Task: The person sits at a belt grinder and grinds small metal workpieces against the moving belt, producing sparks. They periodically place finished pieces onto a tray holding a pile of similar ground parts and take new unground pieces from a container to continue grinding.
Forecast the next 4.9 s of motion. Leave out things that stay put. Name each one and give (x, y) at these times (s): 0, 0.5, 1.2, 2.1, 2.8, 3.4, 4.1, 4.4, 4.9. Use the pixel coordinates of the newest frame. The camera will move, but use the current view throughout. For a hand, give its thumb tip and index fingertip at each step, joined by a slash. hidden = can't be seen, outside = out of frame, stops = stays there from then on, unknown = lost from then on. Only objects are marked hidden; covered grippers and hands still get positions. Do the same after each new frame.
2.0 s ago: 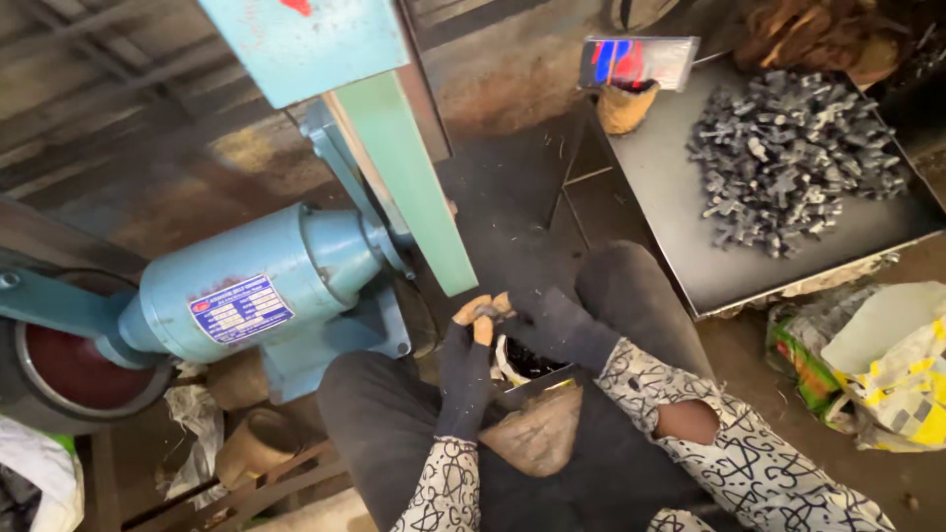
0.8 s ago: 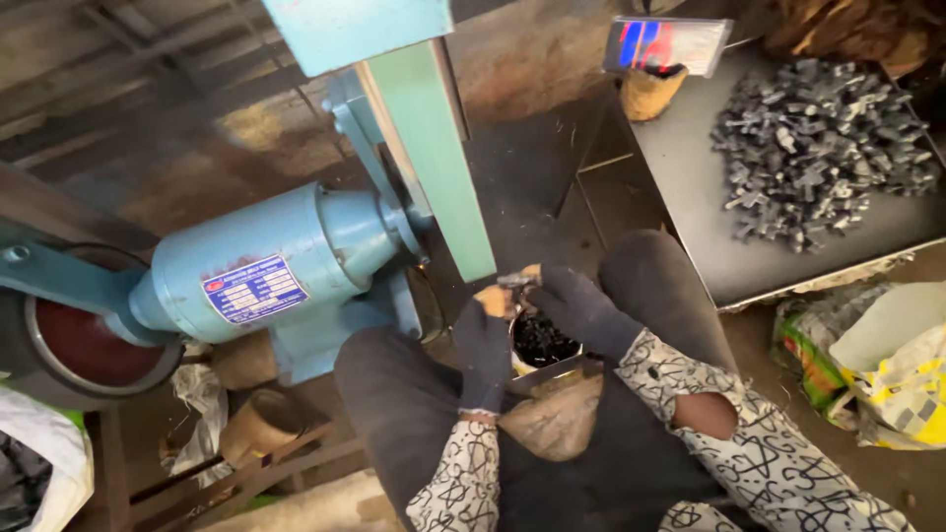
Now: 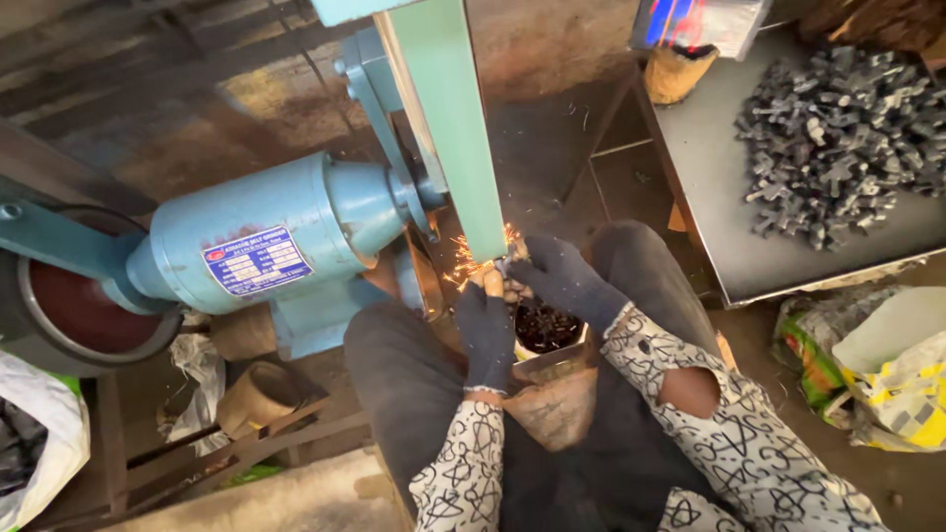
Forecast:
small cross-shaped metal workpiece: hidden hidden hidden (503, 305) (502, 272) (510, 262) (502, 265) (522, 261) (518, 281)
left hand: (496, 273)/(502, 263) (502, 273)/(509, 275) (566, 324)/(553, 323) (483, 288)/(494, 279) (492, 277)/(500, 271) (502, 282)/(503, 283) (490, 272)/(499, 269) (506, 272)/(506, 279) (508, 292)/(499, 277)
right hand: (512, 266)/(513, 264) (524, 257)/(519, 257) (718, 162)/(722, 154) (499, 324)/(494, 325) (506, 290)/(507, 297) (516, 277)/(511, 275) (517, 269)/(521, 277) (534, 272)/(531, 273) (526, 292)/(523, 280)

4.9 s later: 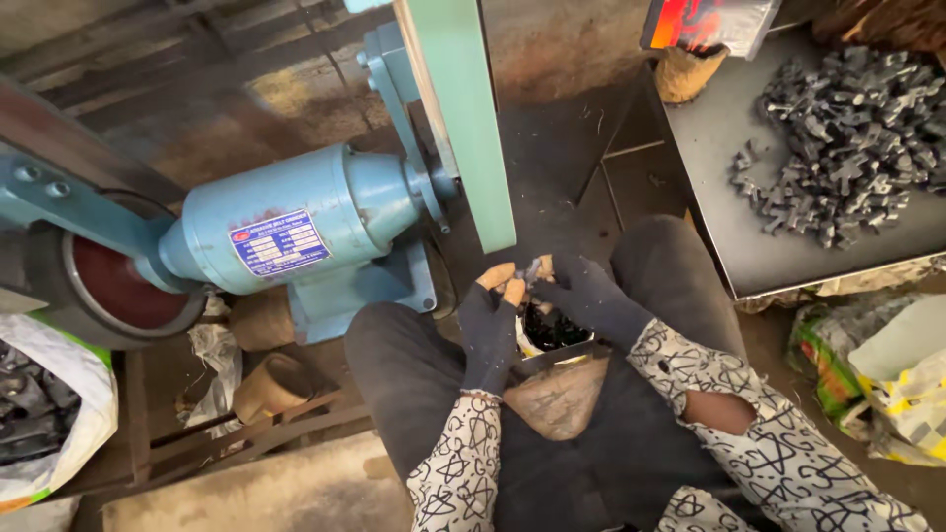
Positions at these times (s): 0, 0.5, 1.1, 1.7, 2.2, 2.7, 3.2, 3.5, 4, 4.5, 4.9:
small cross-shaped metal workpiece: (528, 273) (519, 256) hidden hidden hidden hidden hidden hidden hidden hidden hidden
small cross-shaped metal workpiece: hidden hidden hidden hidden (511, 284) (510, 264) (518, 254) (519, 254) (512, 262) (530, 253) (532, 275)
left hand: (517, 283)/(509, 269) (509, 263)/(517, 261) (558, 303)/(558, 306) (513, 279)/(542, 289) (498, 278)/(504, 269) (499, 267)/(509, 265) (508, 268)/(512, 272) (513, 271)/(513, 267) (502, 267)/(509, 260) (517, 264)/(520, 262) (519, 281)/(518, 271)
right hand: (535, 283)/(532, 272) (528, 256)/(529, 262) (657, 195)/(681, 184) (539, 293)/(545, 278) (507, 300)/(505, 310) (513, 279)/(516, 287) (528, 268)/(521, 267) (528, 265)/(524, 262) (524, 266)/(523, 270) (543, 260)/(540, 258) (542, 285)/(538, 260)

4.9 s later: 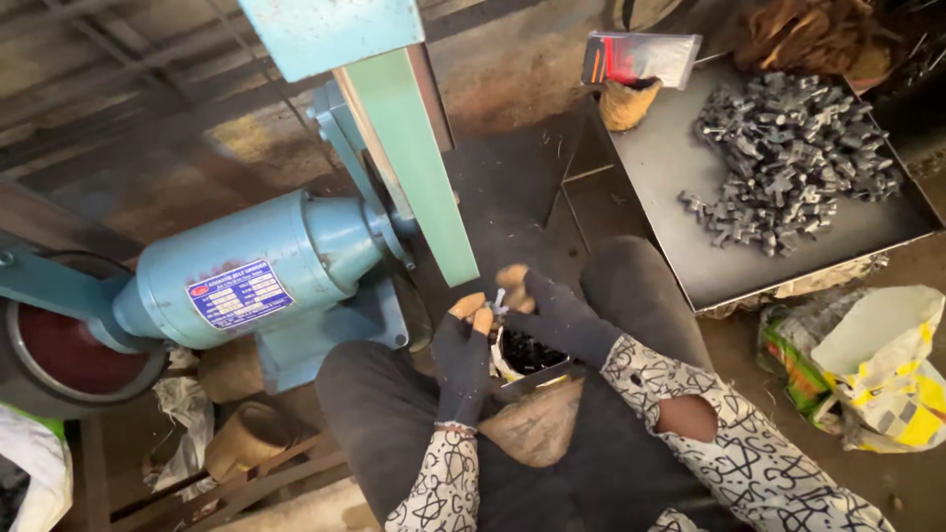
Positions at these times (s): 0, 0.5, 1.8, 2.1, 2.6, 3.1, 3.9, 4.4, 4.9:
small cross-shaped metal workpiece: (498, 304) (479, 286) hidden hidden hidden hidden hidden hidden hidden
small cross-shaped metal workpiece: hidden hidden (471, 330) (479, 319) (477, 294) (485, 281) (478, 292) (499, 286) (488, 298)
left hand: (486, 311)/(485, 301) (469, 293)/(475, 290) (460, 317)/(464, 305) (464, 314)/(470, 304) (466, 303)/(475, 299) (476, 299)/(483, 306) (466, 297)/(478, 291) (485, 295)/(486, 296) (475, 308)/(472, 297)
right hand: (508, 313)/(503, 289) (487, 284)/(490, 284) (489, 338)/(500, 336) (478, 332)/(480, 344) (479, 310)/(482, 312) (491, 299)/(483, 300) (490, 297)/(492, 303) (511, 293)/(507, 288) (496, 301)/(494, 304)

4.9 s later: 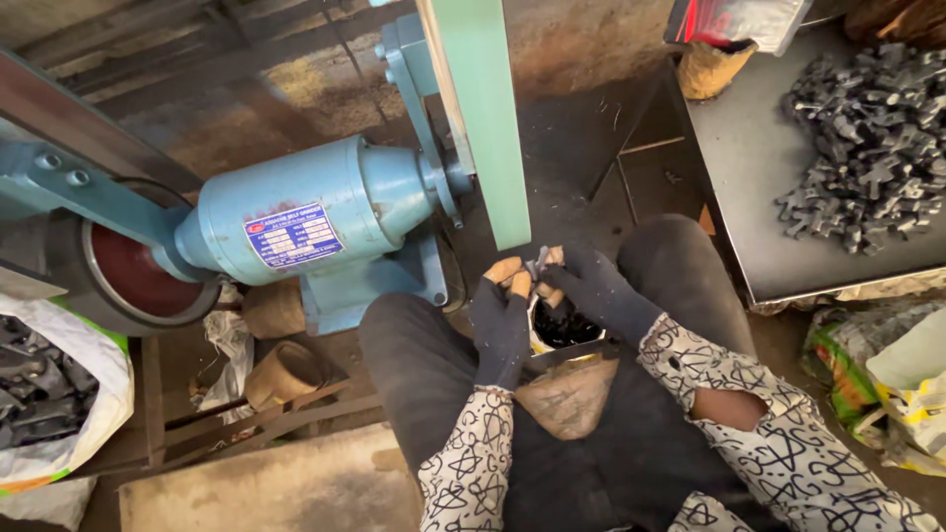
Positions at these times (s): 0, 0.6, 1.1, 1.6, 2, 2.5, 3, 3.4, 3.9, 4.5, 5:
small cross-shaped metal workpiece: (537, 266) (539, 241) hidden hidden hidden hidden hidden hidden hidden hidden hidden
small cross-shaped metal workpiece: hidden hidden hidden hidden hidden (522, 259) (525, 261) (536, 254) (531, 265) (547, 256) (543, 272)
left hand: (522, 274)/(520, 263) (528, 258)/(534, 260) (598, 329)/(583, 324) (520, 274)/(544, 271) (528, 284)/(535, 277) (511, 272)/(523, 269) (513, 272)/(520, 265) (523, 273)/(522, 278) (527, 275)/(531, 261) (531, 264)/(530, 263) (528, 277)/(525, 268)
right hand: (545, 269)/(542, 273) (548, 247)/(542, 245) (775, 219)/(789, 200) (549, 272)/(551, 261) (526, 318)/(534, 315) (527, 276)/(526, 280) (530, 283)/(525, 279) (542, 264)/(536, 265) (542, 282)/(527, 273) (553, 265)/(549, 261) (553, 281)/(550, 274)

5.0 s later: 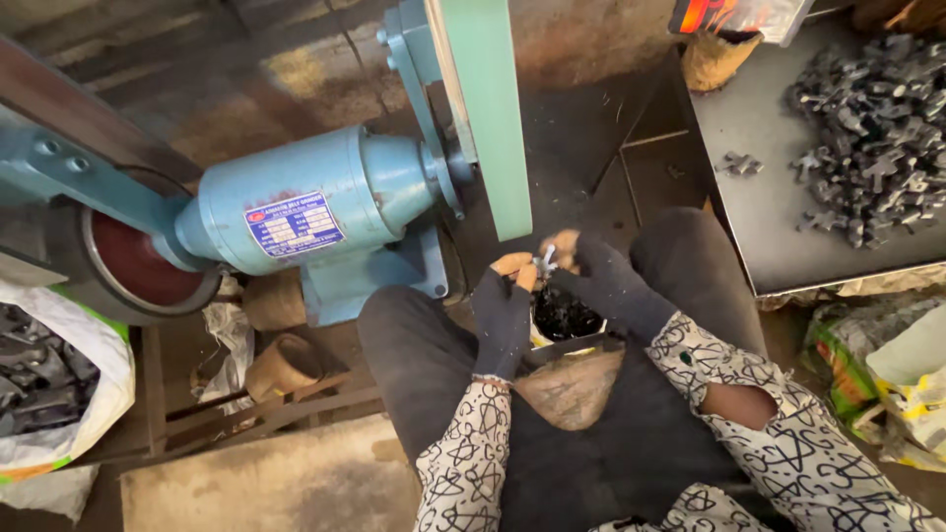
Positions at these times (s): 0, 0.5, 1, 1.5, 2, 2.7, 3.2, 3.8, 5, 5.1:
small cross-shaped metal workpiece: (544, 263) (533, 244) (553, 233) hidden hidden hidden hidden hidden hidden hidden
small cross-shaped metal workpiece: (742, 164) (742, 164) (742, 164) (634, 228) (529, 290) (529, 253) (535, 243) (529, 259) (551, 248) (541, 268)
left hand: (529, 269)/(526, 259) (520, 251)/(529, 251) (537, 255)/(538, 267) (573, 274)/(586, 288) (520, 279)/(523, 265) (512, 257)/(517, 253) (526, 256)/(536, 261) (532, 266)/(534, 250) (535, 260)/(532, 259) (526, 263)/(531, 262)
right hand: (554, 273)/(551, 265) (538, 248)/(536, 250) (560, 241)/(556, 236) (684, 162)/(687, 139) (526, 307)/(522, 310) (527, 268)/(530, 275) (540, 256)/(532, 253) (545, 267)/(539, 263) (560, 257)/(556, 252) (561, 272)/(552, 251)

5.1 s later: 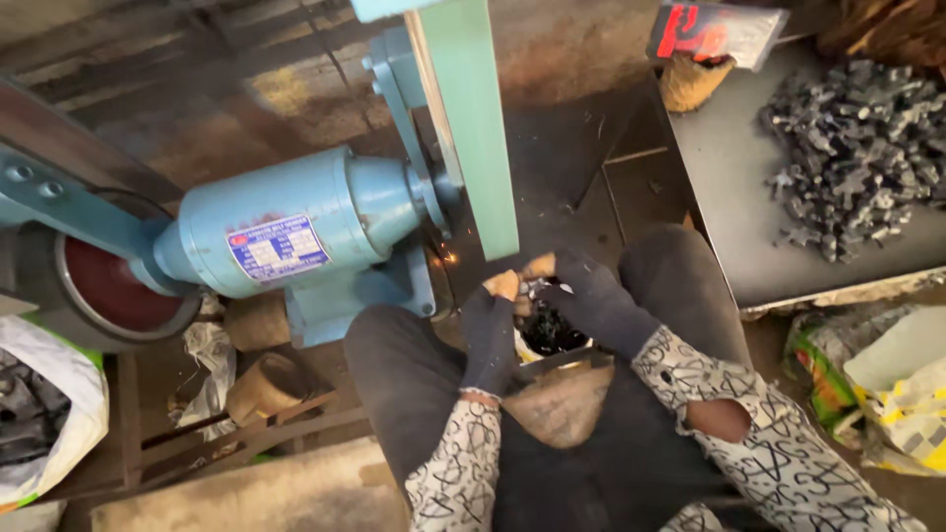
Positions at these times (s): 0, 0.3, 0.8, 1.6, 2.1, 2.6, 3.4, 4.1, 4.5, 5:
small cross-shaped metal workpiece: (528, 285) (527, 278) (530, 260) hidden hidden hidden hidden hidden hidden hidden
small cross-shaped metal workpiece: hidden hidden hidden hidden hidden (551, 285) (513, 272) (521, 261) (519, 261) (515, 274)
left hand: (512, 282)/(517, 280) (511, 288)/(500, 274) (517, 276)/(524, 278) (575, 326)/(560, 315) (568, 333)/(558, 329) (515, 279)/(539, 272) (499, 276)/(504, 271) (511, 276)/(516, 275) (514, 286)/(510, 269) (502, 276)/(513, 270)
right hand: (547, 290)/(538, 269) (533, 285)/(531, 286) (536, 265)/(533, 267) (751, 187)/(761, 202) (745, 264)/(751, 234) (577, 267)/(564, 251) (515, 287)/(515, 282) (529, 278)/(520, 269) (533, 273)/(522, 260) (523, 279)/(519, 285)

